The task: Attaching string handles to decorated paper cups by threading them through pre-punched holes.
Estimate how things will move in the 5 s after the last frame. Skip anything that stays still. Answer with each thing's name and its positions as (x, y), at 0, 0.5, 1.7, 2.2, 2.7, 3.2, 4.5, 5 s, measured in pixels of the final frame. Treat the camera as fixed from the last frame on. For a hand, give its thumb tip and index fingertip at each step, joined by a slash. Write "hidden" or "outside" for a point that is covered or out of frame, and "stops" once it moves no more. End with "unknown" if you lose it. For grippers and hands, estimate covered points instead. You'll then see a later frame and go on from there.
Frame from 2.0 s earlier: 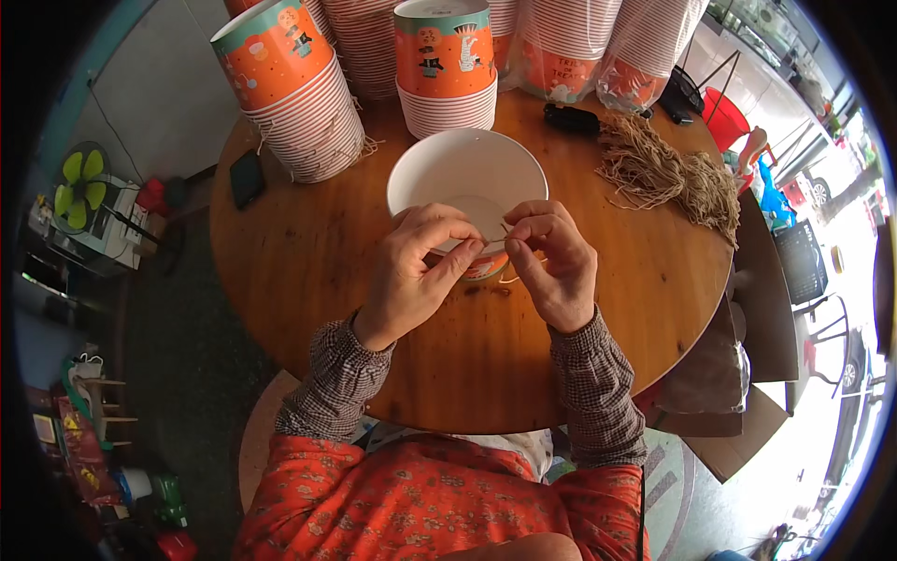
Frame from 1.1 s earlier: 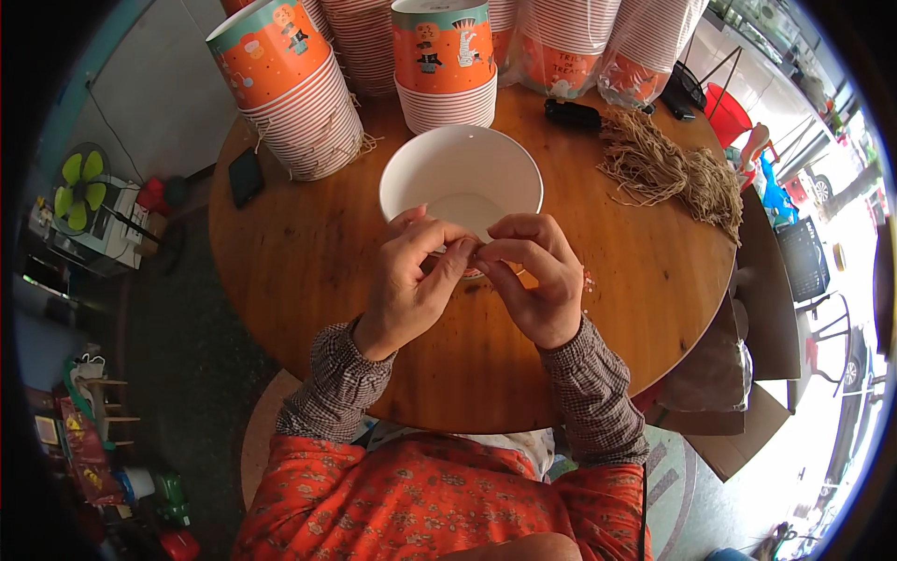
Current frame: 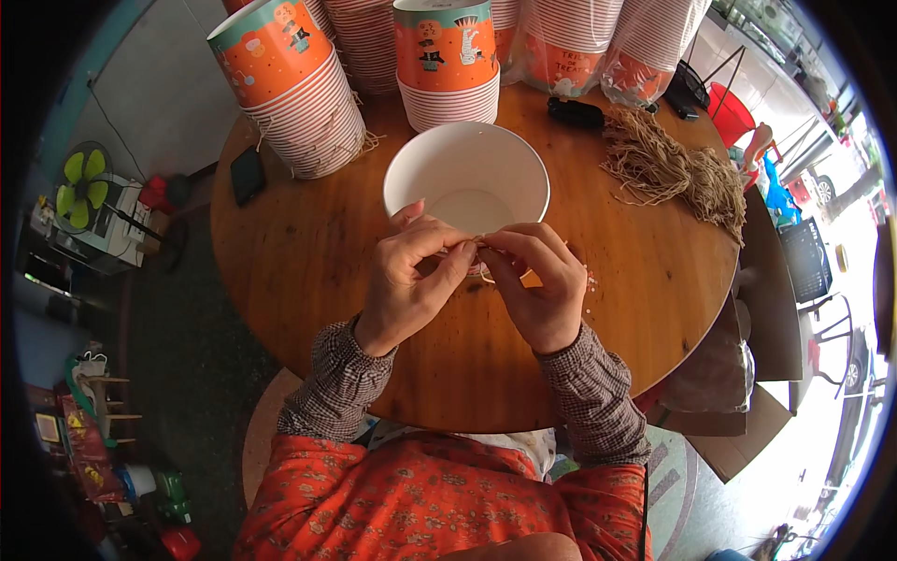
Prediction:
twine handle string: (478, 241) (479, 249) (481, 248) (477, 248) (487, 252) (475, 245) (497, 256) (477, 263)
spare twine string: (488, 275) (519, 276) (486, 274) (480, 280) (500, 273) (496, 237) (504, 277) (523, 253)
left hand: (469, 247)/(472, 246) (471, 251)/(469, 245) (471, 257)/(470, 256) (467, 247)/(468, 247) (473, 256)/(471, 252) (459, 247)/(465, 245) (479, 254)/(495, 241) (460, 264)/(470, 257)
right hand: (486, 256)/(489, 238) (480, 266)/(492, 255) (488, 255)/(492, 243) (492, 260)/(491, 247) (515, 241)/(517, 233) (523, 235)/(522, 233) (517, 246)/(517, 244) (577, 243)/(588, 230)

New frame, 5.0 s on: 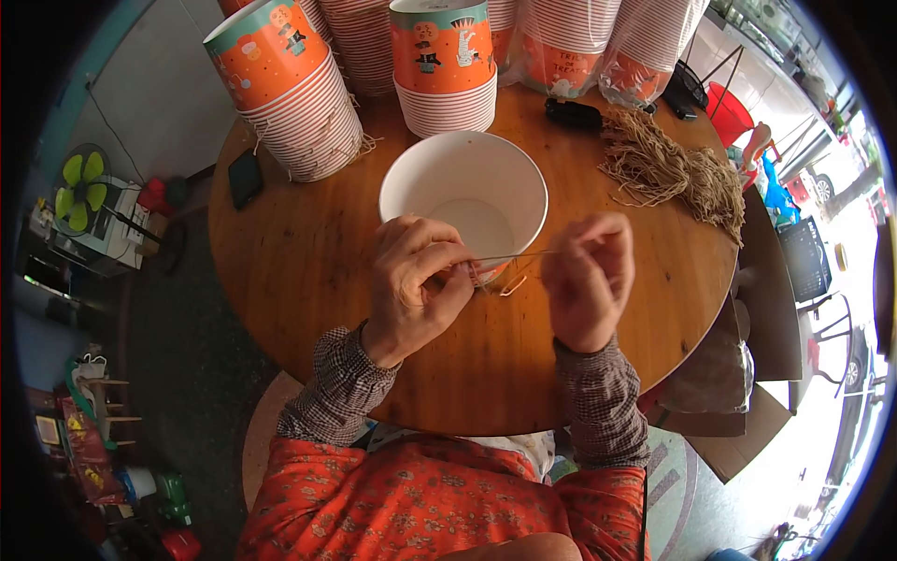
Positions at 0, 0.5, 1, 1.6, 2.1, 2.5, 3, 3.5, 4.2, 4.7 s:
orange decorated paper cup: (464, 199) (471, 198) (426, 145) (431, 157) (431, 157) (431, 157) (431, 157) (431, 157) (429, 150) (459, 164)
twine handle string: (474, 266) (446, 199) (417, 132) (454, 193) (447, 199) (444, 192) (442, 193) (444, 197) (518, 172) (517, 162)
spare twine string: (519, 258) (570, 260) (526, 287) (548, 278) (618, 188) (625, 191) (628, 221) stops
left hand: (457, 267)/(467, 260) (459, 258)/(467, 250) (469, 266)/(467, 206) (494, 278)/(498, 254) (483, 260)/(488, 256) (474, 247)/(481, 243) (460, 234)/(469, 230) (475, 245)/(484, 234) (380, 181)/(382, 164) (466, 214)/(455, 214)
right hand: (574, 246)/(586, 232) (626, 212)/(628, 198) (523, 251)/(521, 241) (548, 227)/(546, 220) (622, 200)/(626, 195) (557, 197)/(558, 197) (508, 217)/(498, 207) (498, 233)/(489, 228) (614, 188)/(606, 189) (501, 236)/(506, 230)

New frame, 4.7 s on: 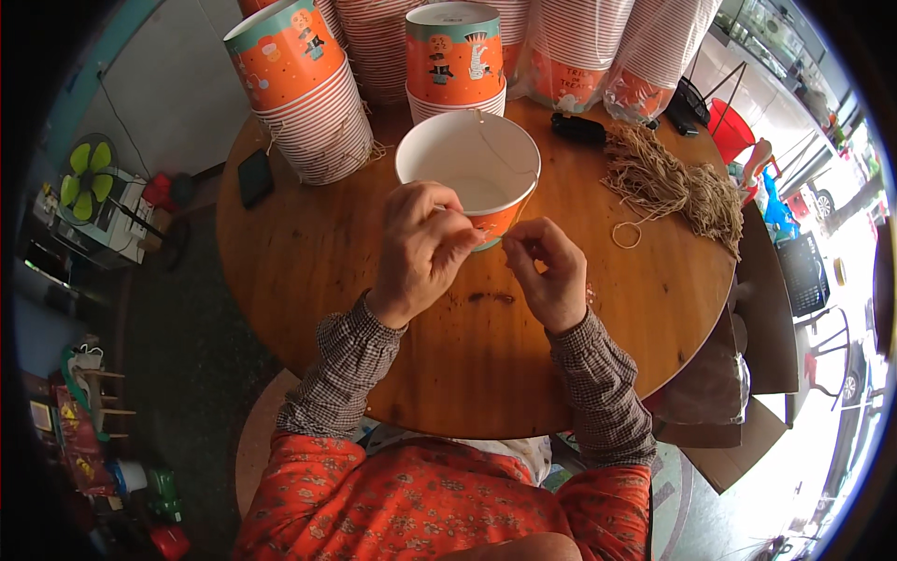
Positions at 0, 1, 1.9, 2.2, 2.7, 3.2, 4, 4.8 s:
orange decorated paper cup: (469, 174) (471, 176) (443, 185) (448, 186) (444, 193) (434, 198) (436, 197) (438, 192)
twine handle string: (524, 174) (521, 175) (474, 155) (474, 157) (479, 172) (476, 182) (487, 227) (492, 209)
left hand: (474, 222)/(464, 221) (466, 236)/(460, 219) (459, 236)/(455, 227) (462, 241)/(462, 234) (474, 231)/(486, 214) (469, 224)/(468, 219) (485, 233)/(502, 218) (481, 221)/(486, 220)
right hand: (506, 244)/(511, 238) (501, 245)/(503, 245) (501, 232)/(502, 235) (501, 235)/(503, 235) (494, 244)/(497, 237) (496, 247)/(503, 237) (509, 243)/(510, 227) (532, 242)/(530, 227)

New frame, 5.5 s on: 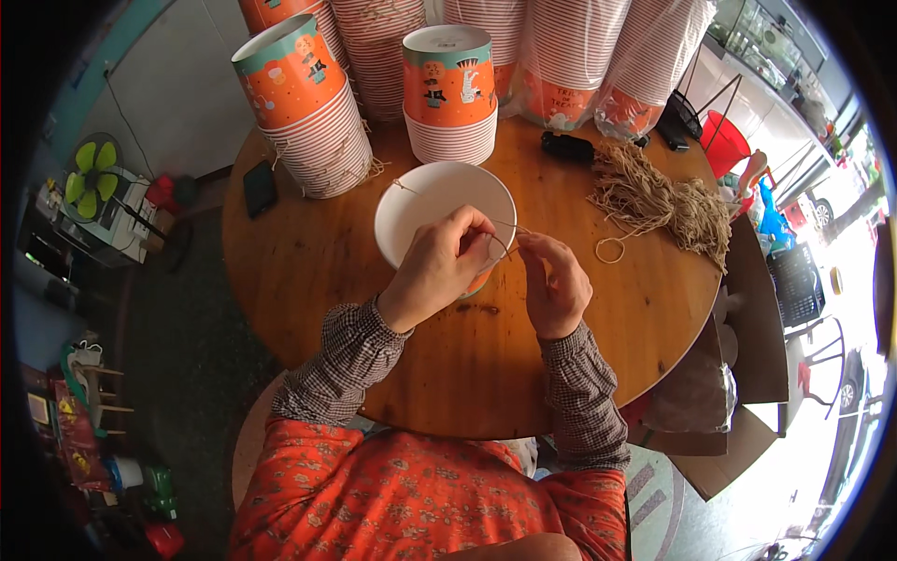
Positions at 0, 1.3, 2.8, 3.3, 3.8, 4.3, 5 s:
twine handle string: (498, 224) (429, 205) (442, 199) (446, 195) stops
left hand: (488, 237)/(489, 232) (512, 241)/(511, 245) (513, 248)/(515, 259) (506, 250)/(508, 254) (505, 248)/(497, 240) (506, 255)/(505, 244) (498, 251)/(500, 241)
right hand: (526, 250)/(533, 238) (528, 259)/(519, 257) (525, 250)/(525, 244) (515, 258)/(515, 254) (515, 271)/(521, 262) stops

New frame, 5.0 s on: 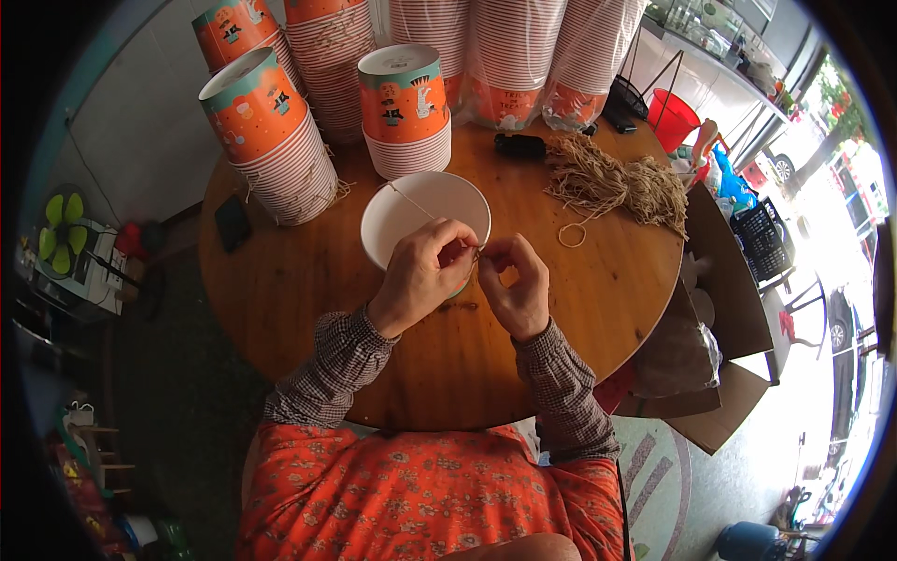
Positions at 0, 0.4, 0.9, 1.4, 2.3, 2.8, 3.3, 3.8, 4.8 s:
orange decorated paper cup: (425, 219) (424, 218) (420, 219) (421, 219) (433, 222) (440, 227) (456, 247) (461, 260) (463, 281)
twine handle string: (416, 205) (416, 204) (396, 209) (400, 209) (433, 208) (454, 219) (473, 229) (490, 244) (456, 267)
left hand: (469, 250)/(470, 241) (469, 251)/(470, 245) (463, 235)/(475, 242) (475, 237)/(482, 243) (482, 249)/(483, 250) (486, 266)/(488, 260) (466, 285)/(471, 283) (443, 280)/(447, 271) (415, 293)/(410, 290)
right hand: (484, 262)/(489, 254) (485, 260)/(489, 251) (477, 251)/(481, 241) (493, 249)/(493, 240) (510, 242)/(506, 240) (515, 238)/(509, 239) (496, 272)/(494, 259) (477, 286)/(472, 279) (493, 256)/(489, 240)

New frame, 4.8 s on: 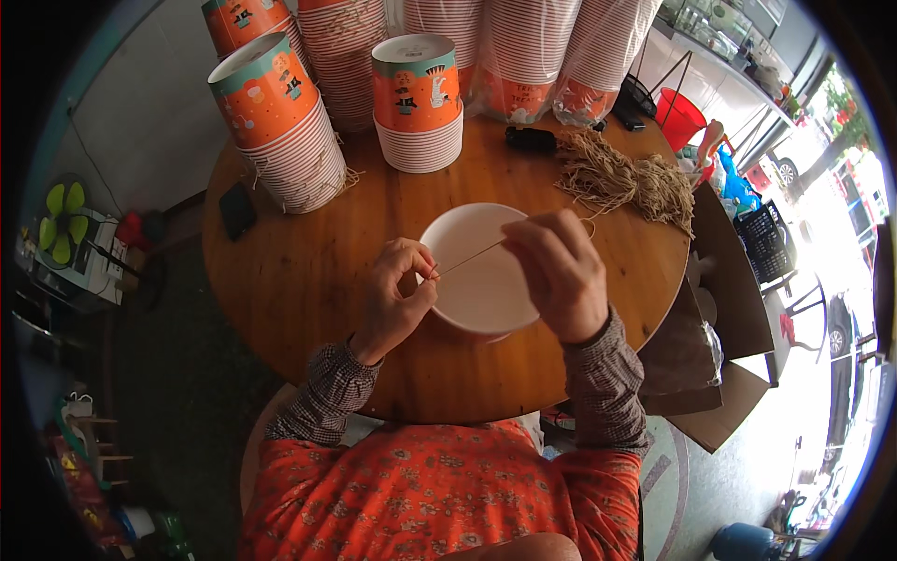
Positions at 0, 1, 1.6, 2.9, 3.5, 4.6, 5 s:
orange decorated paper cup: (481, 271) (490, 257) (450, 221) (266, 83) (256, 82) (263, 87) (263, 87)
twine handle string: (474, 257) (513, 269) (429, 282) hidden hidden hidden hidden
left hand: (430, 282)/(424, 279) (454, 314)/(454, 309) (406, 276)/(406, 266) (235, 63)/(213, 43) (309, 88)/(305, 58) (411, 63)/(403, 58) (412, 66)/(403, 58)
right hand: (514, 246)/(512, 229) (578, 212)/(573, 211) (489, 325)/(476, 303) (496, 313)/(487, 300) (502, 300)/(494, 288) (354, 345)/(354, 301) (459, 284)/(469, 246)

